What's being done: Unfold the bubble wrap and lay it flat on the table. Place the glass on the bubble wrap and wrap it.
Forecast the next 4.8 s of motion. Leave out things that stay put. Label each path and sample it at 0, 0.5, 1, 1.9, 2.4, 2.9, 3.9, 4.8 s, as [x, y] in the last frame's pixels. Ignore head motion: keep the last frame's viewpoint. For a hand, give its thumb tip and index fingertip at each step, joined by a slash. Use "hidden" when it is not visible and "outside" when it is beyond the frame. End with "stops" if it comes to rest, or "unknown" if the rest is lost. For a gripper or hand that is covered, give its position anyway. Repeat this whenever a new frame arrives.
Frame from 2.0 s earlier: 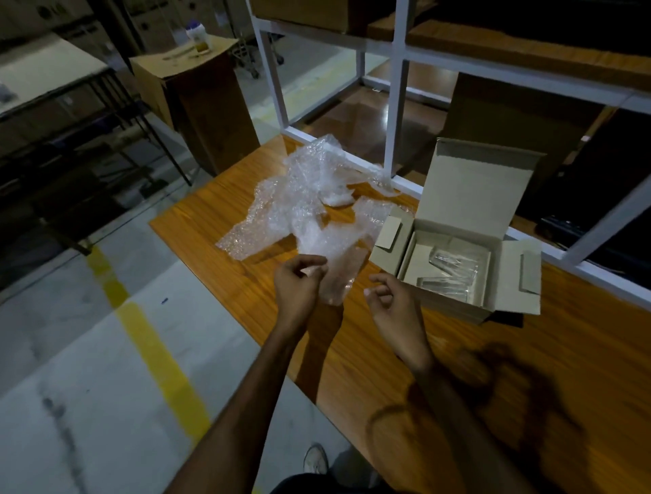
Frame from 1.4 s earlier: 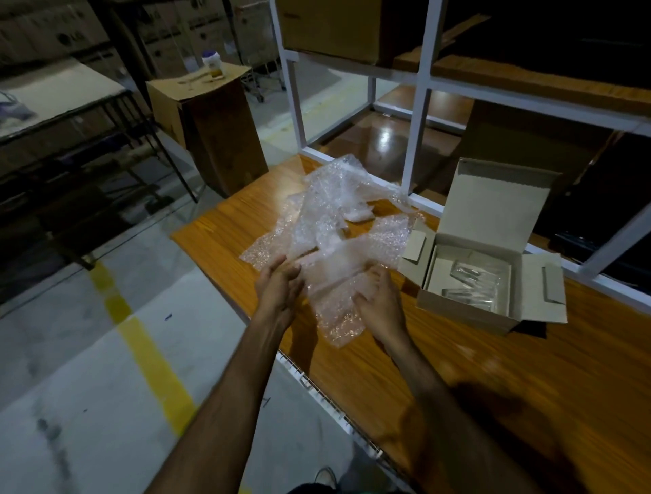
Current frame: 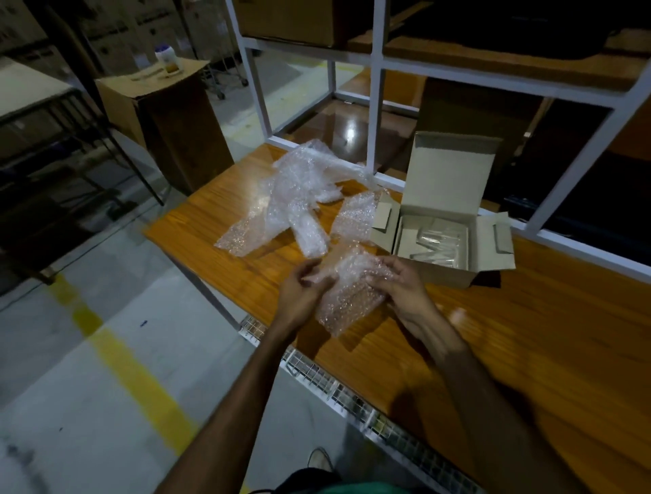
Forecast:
bubble wrap sheet: [348, 287] [381, 314] [390, 320] [390, 322] [386, 322] [393, 327] [387, 330] [387, 330]
small clear drinking glass: [434, 260] [434, 260] [434, 260] [434, 260] [434, 260] [434, 260] [435, 253] [353, 301]
left hand: [331, 274]/[321, 260] [325, 243]/[323, 244] [292, 246]/[288, 248] [380, 299]/[360, 274] [354, 273]/[328, 253] [355, 274]/[332, 263] [386, 318]/[373, 308] [345, 310]/[337, 288]
right hand: [366, 280]/[369, 265] [436, 315]/[442, 298] [467, 343]/[471, 322] [393, 328]/[394, 299] [422, 346]/[428, 313] [454, 349]/[461, 322] [457, 253]/[454, 250] [376, 283]/[372, 283]

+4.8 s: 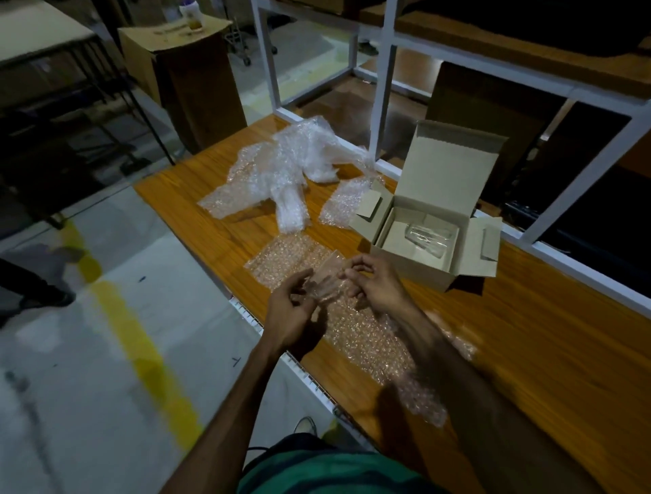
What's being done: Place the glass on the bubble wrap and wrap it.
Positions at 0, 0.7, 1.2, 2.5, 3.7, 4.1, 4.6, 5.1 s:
bubble wrap sheet: [351, 324] [336, 313] [336, 315] [350, 327] [365, 329] [372, 327] [377, 327] [379, 326]
small clear drinking glass: [325, 286] [308, 265] [305, 267] [316, 267] [315, 264] [321, 269] [323, 278] [330, 279]
left hand: [313, 294]/[311, 271] [306, 266]/[297, 255] [285, 251]/[278, 246] [298, 270]/[308, 266] [309, 275]/[302, 259] [323, 277]/[309, 269] [329, 281]/[316, 280] [329, 288]/[318, 275]
right hand: [349, 272]/[345, 270] [322, 259]/[320, 257] [323, 263]/[321, 260] [326, 268]/[323, 268] [322, 271]/[316, 246] [330, 271]/[322, 247] [336, 287]/[329, 267] [338, 291]/[333, 266]

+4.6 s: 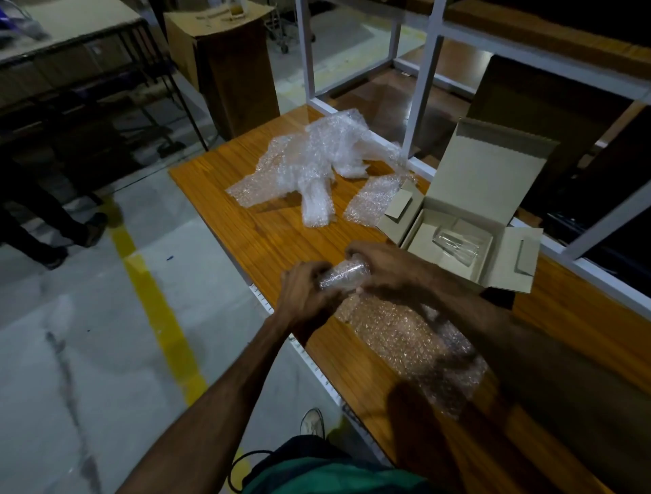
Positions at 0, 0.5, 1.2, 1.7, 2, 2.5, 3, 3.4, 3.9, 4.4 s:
bubble wrap sheet: [395, 332] [397, 331] [403, 329] [403, 323] [404, 317] [367, 287] [366, 280] [366, 275] [367, 268] [374, 258]
small clear drinking glass: [344, 276] [350, 278] [363, 287] [366, 298] [366, 293] [346, 272] hidden hidden hidden hidden
left hand: [350, 281]/[336, 278] [348, 287]/[339, 272] [362, 303]/[349, 276] [356, 313]/[347, 292] [354, 311]/[348, 284] [329, 284]/[341, 273] [330, 266]/[329, 258] [349, 263]/[332, 246] [359, 255]/[342, 242] [359, 258]/[349, 244]
right hand: [355, 287]/[350, 266] [358, 291]/[354, 264] [361, 293]/[367, 272] [375, 286]/[379, 273] [371, 279]/[379, 270] [375, 280]/[389, 239] [389, 266]/[376, 260] [389, 267]/[372, 254] [386, 253]/[375, 251] [377, 258]/[379, 232]

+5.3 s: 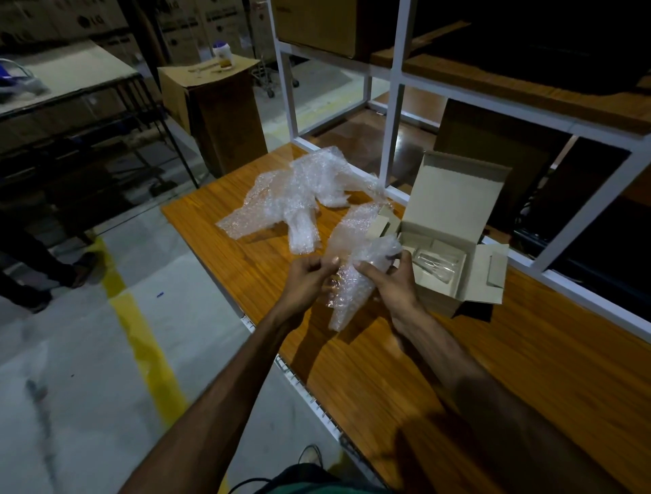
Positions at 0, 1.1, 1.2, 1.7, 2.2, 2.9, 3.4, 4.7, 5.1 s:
left hand: [335, 258]/[339, 270] [326, 256]/[339, 268] [329, 258]/[339, 273] [335, 272]/[343, 268] [355, 271]/[355, 263] [341, 268]/[345, 267] [334, 257]/[336, 257] [312, 263]/[309, 268] [318, 271]/[302, 262]
right hand: [354, 263]/[383, 248] [347, 260]/[360, 252] [345, 264]/[357, 253] [340, 258]/[354, 257] [362, 253]/[353, 256] [359, 258]/[357, 251] [372, 261]/[361, 256] [358, 282]/[359, 257] [354, 281]/[361, 257]

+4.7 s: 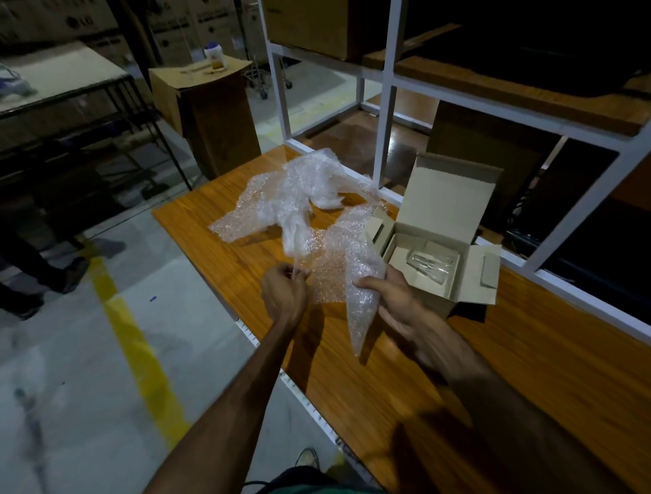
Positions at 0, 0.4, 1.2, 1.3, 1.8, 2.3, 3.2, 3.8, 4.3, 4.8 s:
bubble wrap sheet: [351, 280] [355, 280] [362, 281] [359, 281] [344, 288] [339, 284] [337, 279] [341, 281] [352, 283] [354, 292]
left hand: [306, 266]/[303, 271] [312, 274]/[296, 265] [370, 281]/[367, 263] [367, 282]/[364, 266] [346, 283]/[352, 275] [344, 286]/[350, 279] [342, 280]/[341, 264] [350, 271]/[351, 253] [359, 281]/[365, 259] [360, 294]/[365, 270]
right hand: [352, 285]/[353, 260] [348, 284]/[355, 260] [363, 266]/[359, 260] [366, 270]/[357, 263] [338, 292]/[340, 261] [344, 282]/[361, 234] [353, 280]/[352, 264] [354, 275]/[357, 245] [355, 292]/[368, 251] [358, 302]/[356, 288]

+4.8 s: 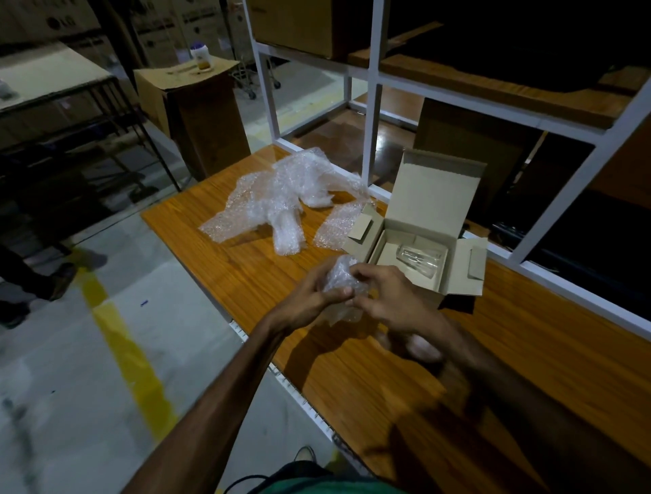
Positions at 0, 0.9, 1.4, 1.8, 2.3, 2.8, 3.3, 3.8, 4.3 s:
bubble wrap sheet: [344, 287] [350, 277] [350, 280] [352, 284] [356, 277] [366, 270] [363, 278] [362, 288] [367, 282]
left hand: [350, 288]/[355, 265] [353, 286]/[360, 249] [353, 289]/[358, 251] [357, 291]/[367, 256] [368, 301]/[347, 236] [358, 274]/[343, 261] [353, 263]/[349, 265] [357, 266]/[346, 274] [344, 273]/[340, 271]
right hand: [348, 297]/[346, 283] [357, 268]/[363, 266] [354, 256]/[356, 261] [357, 270]/[362, 265] [372, 261]/[375, 262] [375, 270]/[370, 260] [372, 273]/[365, 264] [371, 283]/[364, 275] [377, 284]/[372, 267]

